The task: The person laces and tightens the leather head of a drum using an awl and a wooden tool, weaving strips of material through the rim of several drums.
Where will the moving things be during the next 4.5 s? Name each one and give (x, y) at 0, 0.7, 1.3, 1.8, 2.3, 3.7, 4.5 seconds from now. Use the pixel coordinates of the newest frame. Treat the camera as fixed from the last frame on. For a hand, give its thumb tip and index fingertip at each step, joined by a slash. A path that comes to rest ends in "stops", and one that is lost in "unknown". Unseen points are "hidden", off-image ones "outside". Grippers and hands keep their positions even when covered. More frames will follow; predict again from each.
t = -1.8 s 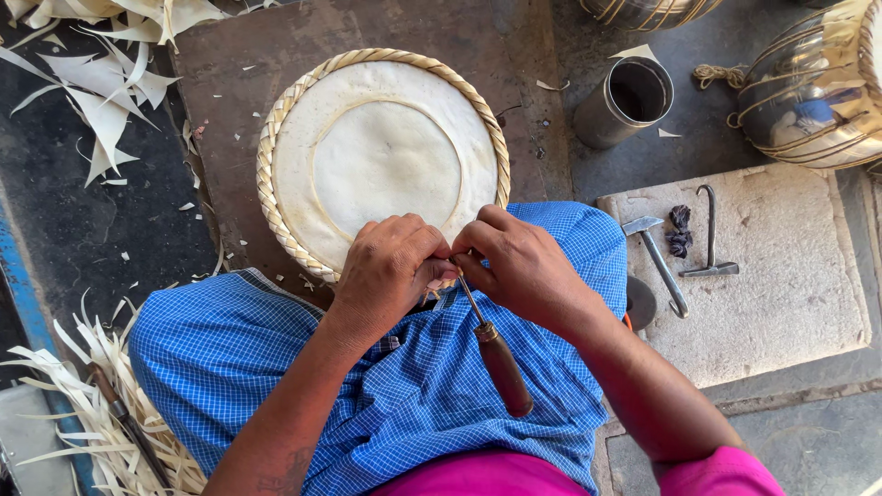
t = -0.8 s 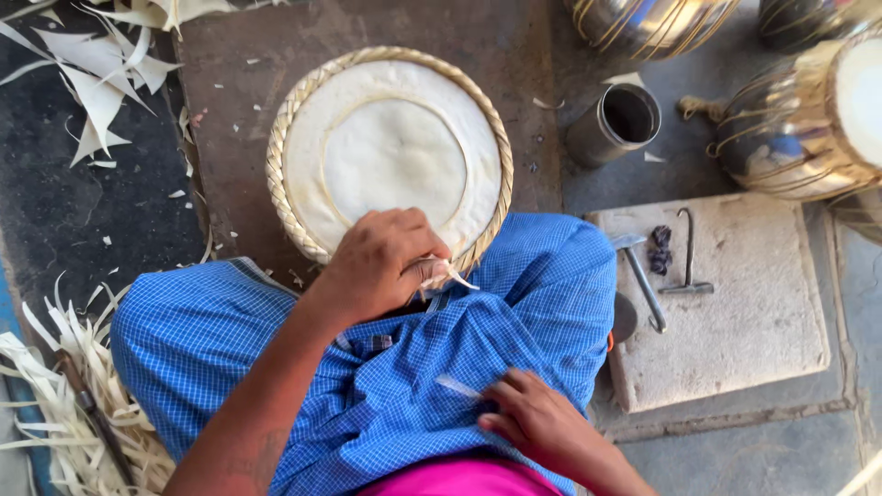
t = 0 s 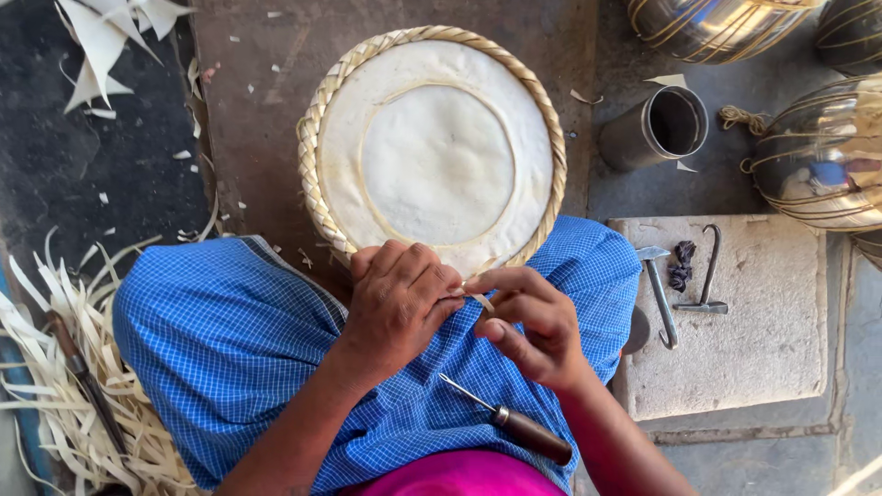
wooden-handled awl: (518, 426) (518, 426) (559, 423) (691, 278) (619, 290) (542, 353) (481, 328)
left hand: (464, 298)/(456, 282) (451, 293)/(448, 277) (465, 313)/(462, 272) (476, 311)/(470, 276) (483, 308)/(465, 293) (484, 289)/(464, 279) (494, 248)/(487, 229)
right hand: (484, 327)/(488, 319) (479, 292)/(469, 304) (586, 457)/(576, 403) (850, 331)/(809, 241) (700, 335)/(705, 254) (547, 364)/(542, 324) (469, 332)/(459, 325)

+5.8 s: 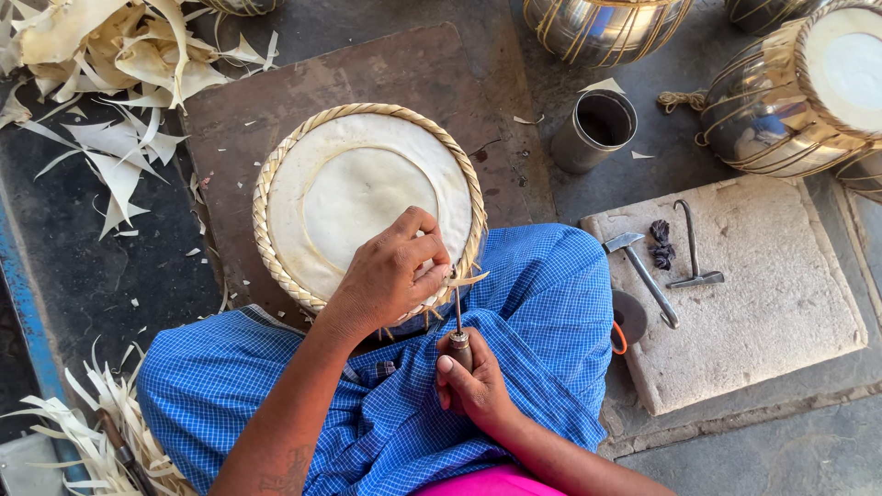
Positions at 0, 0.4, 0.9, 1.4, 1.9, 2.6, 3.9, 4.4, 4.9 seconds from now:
metal drum with white hide head and braided rim: (369, 216) (369, 216) (369, 216) (369, 216) (368, 215) (377, 213) (360, 207) (361, 206) (343, 201)
wooden-handled awl: (460, 349) (459, 350) (454, 351) (454, 350) (454, 351) (518, 371) (493, 425) (493, 425) (519, 362)
left hand: (447, 270)/(435, 266) (446, 273)/(436, 268) (446, 271)/(436, 273) (454, 277)/(443, 258) (443, 295)/(439, 268) (436, 310)/(451, 279) (441, 309)/(437, 287) (430, 312)/(429, 297) (361, 205)/(342, 192)
right hand: (443, 358)/(440, 349) (441, 359)/(439, 349) (434, 359)/(434, 346) (435, 360)/(433, 350) (440, 364)/(437, 356) (521, 381)/(489, 362) (484, 289)/(476, 313) (497, 330)/(496, 355) (547, 380)/(515, 344)

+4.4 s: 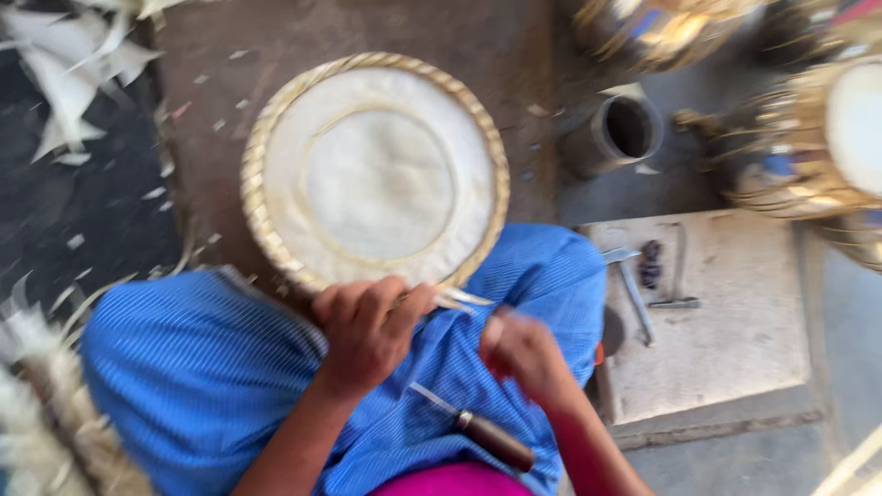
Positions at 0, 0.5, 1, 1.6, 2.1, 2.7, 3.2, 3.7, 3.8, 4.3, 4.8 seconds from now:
metal drum with white hide head and braided rim: (375, 179) (353, 169) (361, 159) (354, 151) (359, 165) (370, 202) (365, 208) (367, 204) (367, 204) (369, 201) (362, 172)
wooden-handled awl: (482, 433) (519, 371) (477, 241) (457, 220) (448, 258) (452, 327) (452, 327) (452, 327) (452, 327) (452, 327) (456, 270)
left hand: (430, 304)/(433, 289) (375, 179)/(356, 160) (402, 113)/(380, 118) (435, 163)/(382, 126) (434, 177)/(404, 155) (439, 291)/(455, 270) (431, 275)/(419, 267) (431, 277)/(418, 271) (435, 276)/(420, 271) (433, 288)/(437, 258) (411, 193)/(406, 153)
right hand: (489, 328)/(483, 353) (536, 387)/(506, 345) (479, 264)/(491, 213) (466, 237)/(480, 185) (433, 287)/(443, 218) (462, 281)/(454, 282) (481, 272)/(490, 251) (460, 268)/(459, 256) (457, 270)/(452, 255) (470, 267)/(476, 266) (438, 292)/(439, 232)

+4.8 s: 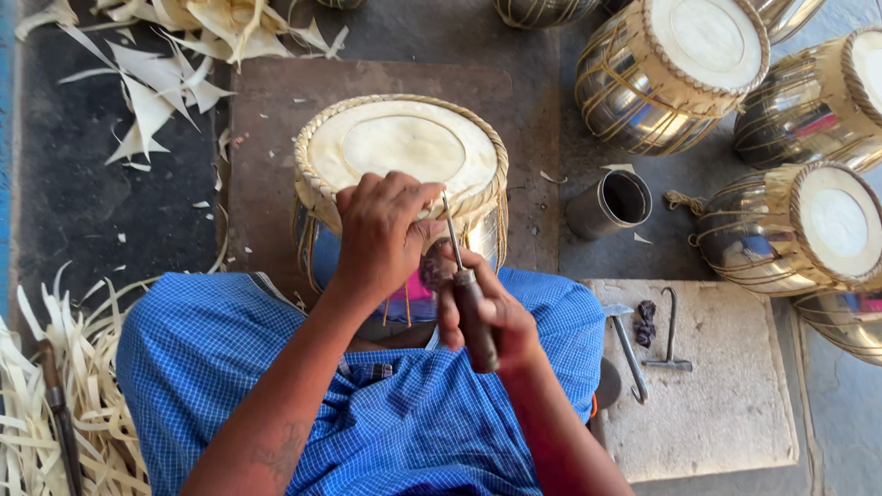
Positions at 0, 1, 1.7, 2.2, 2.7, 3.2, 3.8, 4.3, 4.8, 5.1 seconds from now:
metal drum with white hide head and braided rim: (400, 204) (405, 207) (390, 200) (385, 200) (405, 208) (395, 211) (408, 228) stops
wooden-handled awl: (470, 300) (467, 267) (493, 281) (479, 278) (455, 263) (448, 307) (454, 358) stops
left hand: (439, 227)/(441, 192) (427, 252)/(437, 231) (430, 204)/(404, 176) (443, 219)/(401, 186) (451, 237)/(418, 217) (417, 228)/(422, 223) (442, 316)/(440, 295) (457, 305)/(463, 293) (452, 315)/(445, 300) (439, 310)/(433, 299)
right hand: (450, 321)/(456, 267) (453, 270)/(466, 260) (489, 307)/(497, 262) (479, 311)/(485, 261) (459, 297)/(465, 255) (433, 337)/(459, 295) (488, 303)/(484, 288) (467, 312)/(469, 308) (456, 315)/(465, 309) (474, 296)/(474, 287)

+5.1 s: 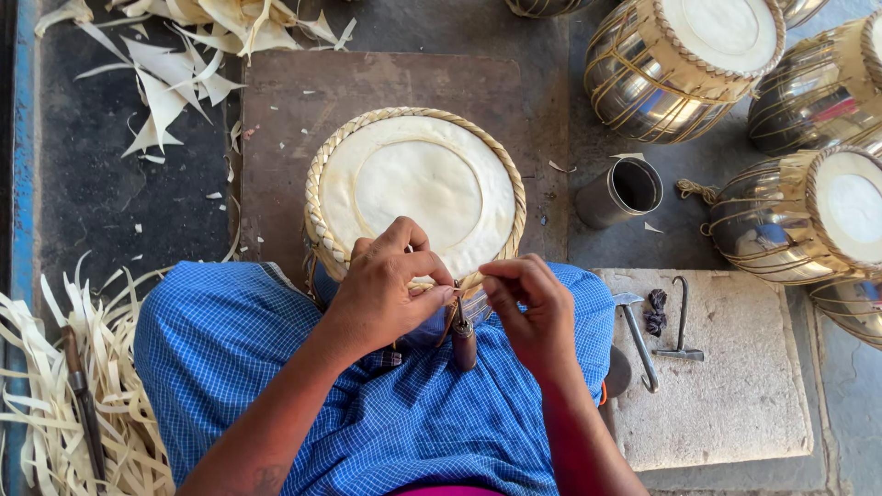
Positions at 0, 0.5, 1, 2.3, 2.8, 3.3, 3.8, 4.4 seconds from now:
wooden-handled awl: (463, 340) (463, 340) (458, 332) (535, 375) (488, 321) (494, 336) (475, 337) (605, 360)
left hand: (450, 295)/(443, 285) (455, 296)/(444, 296) (456, 294)/(443, 294) (446, 313)/(454, 279) (439, 313)/(453, 284) (449, 316)/(460, 295) (440, 317)/(447, 277) (435, 314)/(444, 268)
right hand: (484, 282)/(485, 272) (478, 297)/(479, 287) (447, 353)/(465, 320) (505, 372)/(510, 362) (463, 312)/(477, 310) (467, 317)/(479, 322) (456, 327)/(466, 316) (587, 376)/(572, 373)

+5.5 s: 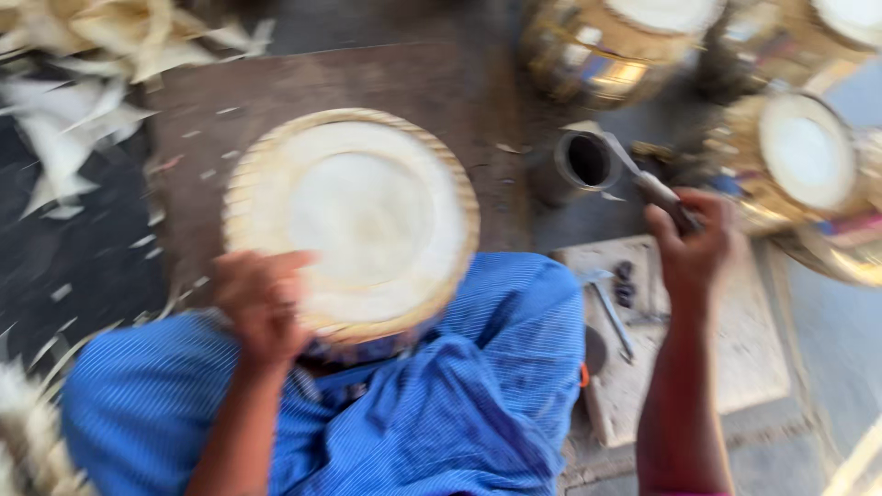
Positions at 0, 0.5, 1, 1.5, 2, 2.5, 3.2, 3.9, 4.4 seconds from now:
metal drum with white hide head and braided rim: (351, 231) (362, 225) (367, 211) (369, 213) (372, 212) (369, 199) stops
wooden-handled awl: (657, 190) (618, 158) (663, 206) (476, 218) (379, 247) (364, 235) stops
long pale hide strip: hidden hidden hidden hidden hidden hidden hidden (244, 354) (479, 261)
left hand: (287, 290)/(306, 265) (363, 312)/(365, 299) (349, 299)/(358, 277) (365, 317)/(372, 283) (357, 308)/(360, 279) (325, 289)/(324, 277) (83, 438)/(52, 463) (232, 471)/(235, 451) (440, 387)/(440, 380)
right hand: (654, 211)/(679, 199) (587, 164)/(608, 131) (700, 172)/(718, 158) (491, 185)/(507, 157) (353, 220)/(350, 249) (474, 199)/(463, 175) (411, 420)/(418, 409) (300, 442)/(286, 429) (471, 267)/(458, 243)

